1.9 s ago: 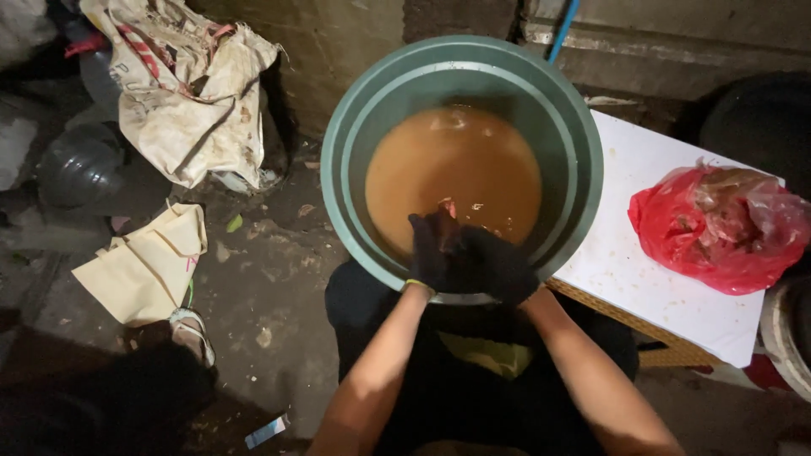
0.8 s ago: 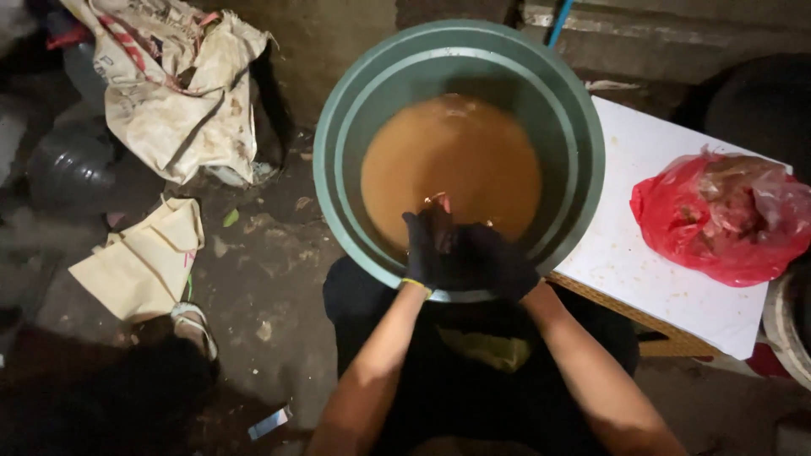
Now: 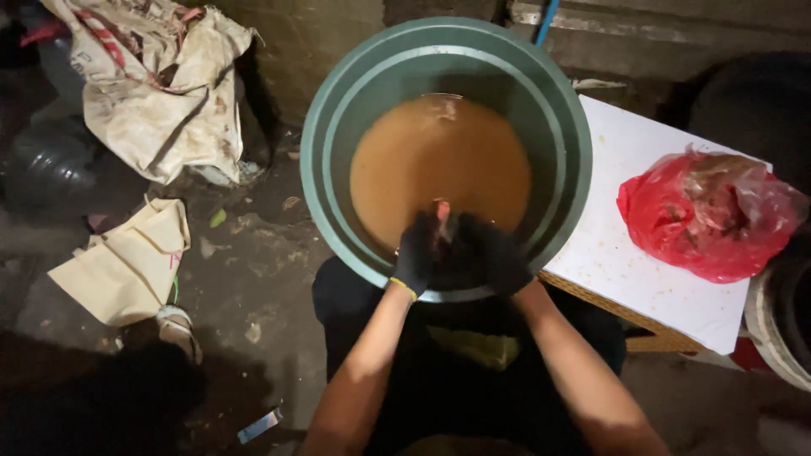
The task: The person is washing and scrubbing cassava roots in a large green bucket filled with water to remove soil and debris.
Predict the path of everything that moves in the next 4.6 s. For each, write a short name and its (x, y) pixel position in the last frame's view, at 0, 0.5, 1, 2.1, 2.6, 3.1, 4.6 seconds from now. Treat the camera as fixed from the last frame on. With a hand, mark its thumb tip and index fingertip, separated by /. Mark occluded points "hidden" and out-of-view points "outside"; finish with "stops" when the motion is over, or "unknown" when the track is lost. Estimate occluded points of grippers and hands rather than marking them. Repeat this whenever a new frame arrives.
reddish-brown cassava root: (441, 225) (448, 218) (458, 226) (453, 229) (427, 222) (454, 236) (451, 226)
small scrubbing brush: hidden (480, 196) (472, 198) hidden (484, 203) (460, 208) (461, 208)
left hand: (438, 217)/(444, 213) (451, 201)/(456, 201) (455, 213)/(461, 215) (466, 228)/(458, 219) (432, 203)/(454, 210) (454, 228)/(453, 219) (446, 223)/(453, 207)
right hand: (477, 225)/(479, 201) (476, 198)/(488, 184) (474, 179)/(470, 202) (460, 211)/(466, 188) (481, 204)/(483, 183) (456, 228)/(465, 197) (464, 233)/(464, 219)

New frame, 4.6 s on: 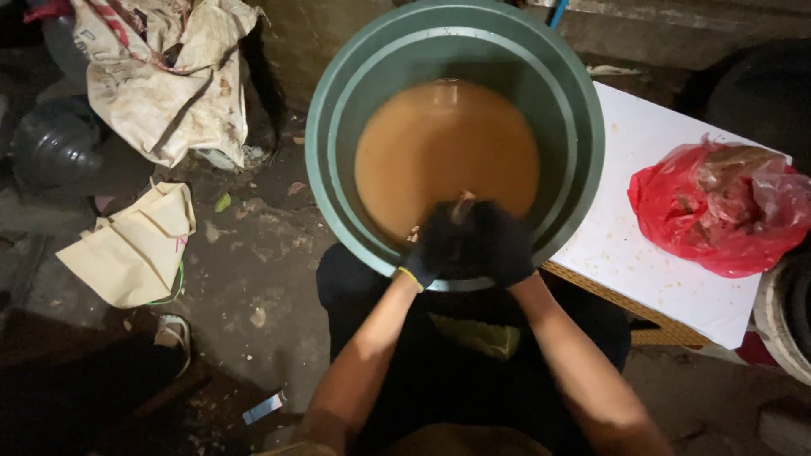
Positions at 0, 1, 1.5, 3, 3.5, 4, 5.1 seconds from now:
reddish-brown cassava root: (457, 215) (470, 220) (472, 218) (451, 217) (449, 228) (432, 212) (454, 221)
small scrubbing brush: (468, 198) (490, 195) (490, 191) hidden (461, 203) hidden (469, 194)
left hand: (452, 213)/(460, 196) (487, 222)/(486, 204) (477, 214)/(476, 214) (457, 216)/(448, 212) (459, 220)/(464, 198) (435, 211)/(439, 191) (436, 198)/(443, 201)
right hand: (470, 223)/(471, 209) (480, 198)/(489, 205) (474, 192)/(485, 195) (461, 213)/(474, 204) (453, 222)/(464, 208) (451, 239)/(458, 221) (455, 192)/(467, 200)

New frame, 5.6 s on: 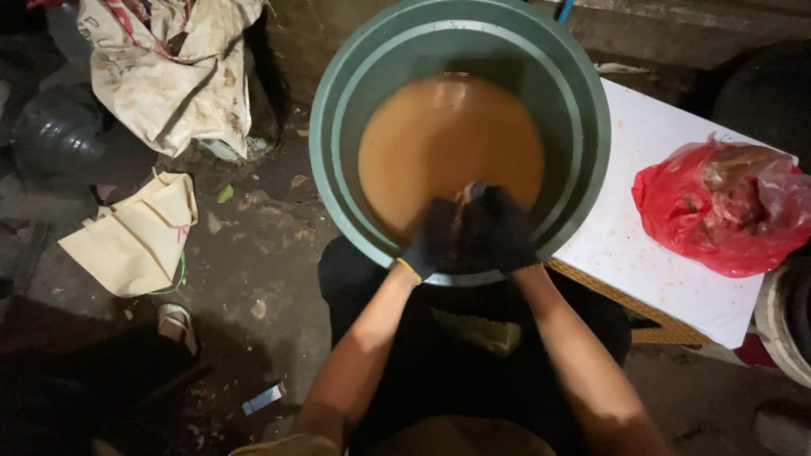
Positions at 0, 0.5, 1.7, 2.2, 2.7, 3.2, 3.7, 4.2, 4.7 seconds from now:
reddish-brown cassava root: (457, 215) (448, 204) (450, 206) (453, 207) (483, 217) (431, 182) (442, 213) (441, 207) (437, 189)
small scrubbing brush: (473, 191) hidden hidden (470, 190) (514, 166) (494, 178) (474, 190) (456, 202) (454, 198)
left hand: (474, 215)/(477, 200) (452, 215)/(456, 185) (454, 185)/(442, 203) (467, 207)/(457, 208) (474, 210)/(480, 213) (442, 184)/(438, 191) (442, 226)/(433, 206) (439, 221)/(424, 205) (442, 197)/(429, 198)
right hand: (484, 193)/(483, 198) (464, 234)/(459, 218) (455, 216)/(463, 209) (469, 208)/(461, 202) (505, 186)/(505, 172) (455, 205)/(464, 189) (453, 194)/(463, 199) (461, 202)/(472, 196) (458, 180)/(469, 185)

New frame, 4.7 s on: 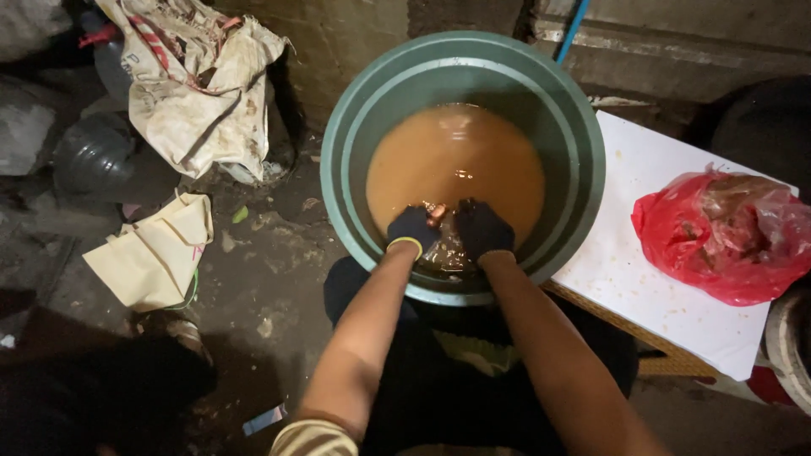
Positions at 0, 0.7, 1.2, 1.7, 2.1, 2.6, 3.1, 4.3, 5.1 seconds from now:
reddish-brown cassava root: (435, 214) (446, 234) (450, 235) (455, 237) (458, 238) hidden hidden (471, 243) (442, 225)
small scrubbing brush: (450, 222) (445, 216) (450, 219) (455, 222) (459, 224) (452, 230) (458, 226) (473, 220) (456, 231)
left hand: (439, 221)/(427, 222) (447, 258)/(439, 232) (447, 256)/(449, 235) (452, 253)/(449, 234) (462, 253)/(460, 236) (451, 260)/(449, 235) (459, 252)/(456, 239) (475, 249)/(470, 232) (458, 231)/(446, 217)
right hand: (453, 205)/(465, 210) (447, 221)/(454, 205) (454, 260)/(457, 224) (457, 263)/(459, 227) (458, 261)/(459, 225) (462, 252)/(462, 215) (464, 250)/(463, 212) (466, 230)/(476, 212) (456, 266)/(462, 235)

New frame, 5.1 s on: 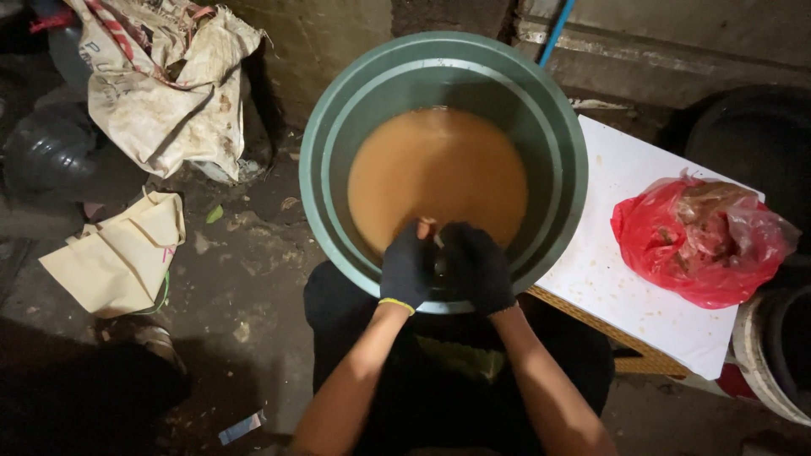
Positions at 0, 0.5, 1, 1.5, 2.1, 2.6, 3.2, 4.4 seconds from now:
reddish-brown cassava root: (424, 232) (429, 248) (441, 266) (426, 257) (419, 215) (415, 228) hidden (423, 225)
left hand: (441, 239)/(429, 224) (422, 214)/(436, 224) (439, 270)/(449, 232) (426, 224)/(433, 227) (430, 232)/(420, 216) (423, 238)/(414, 231) (435, 238)/(418, 234) (432, 221)/(410, 228)
right hand: (439, 275)/(445, 243) (439, 235)/(442, 219) (443, 254)/(449, 226) (438, 256)/(445, 242) (445, 218)/(457, 222) (436, 235)/(450, 230) (444, 229)/(448, 233) (445, 230)/(453, 229)

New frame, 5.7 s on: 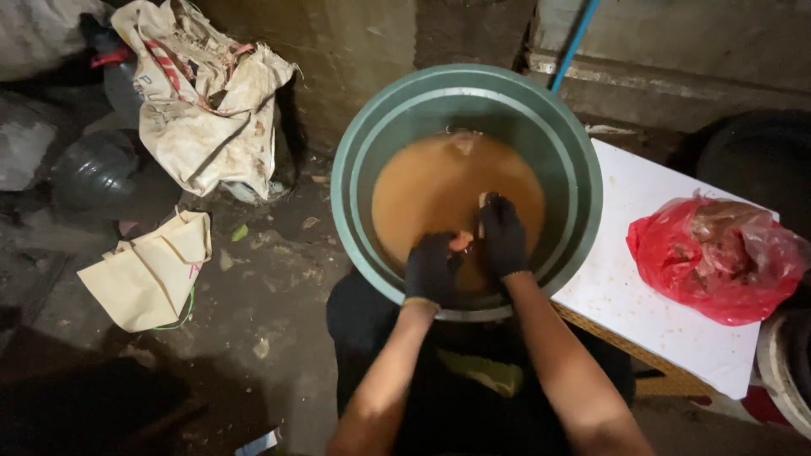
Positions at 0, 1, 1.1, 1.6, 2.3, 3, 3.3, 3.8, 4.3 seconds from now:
reddish-brown cassava root: (460, 242) (471, 262) (466, 257) (472, 259) (469, 254) (464, 251) (483, 267) stops
small scrubbing brush: (483, 203) (470, 241) (465, 243) (471, 240) (471, 244) (470, 245) (480, 240) stops
left hand: (463, 252)/(459, 236) (467, 274)/(469, 255) (462, 273)/(467, 258) (459, 271)/(462, 272) (460, 266)/(465, 265) (475, 259)/(470, 255) (473, 264)/(479, 250) (484, 277)/(484, 256) (483, 260)/(477, 245)
right hand: (485, 195)/(488, 199) (468, 234)/(479, 229) (471, 238)/(482, 230) (472, 251)/(484, 228) (478, 267)/(484, 234) (470, 256)/(478, 239) (482, 264)/(481, 236) stops

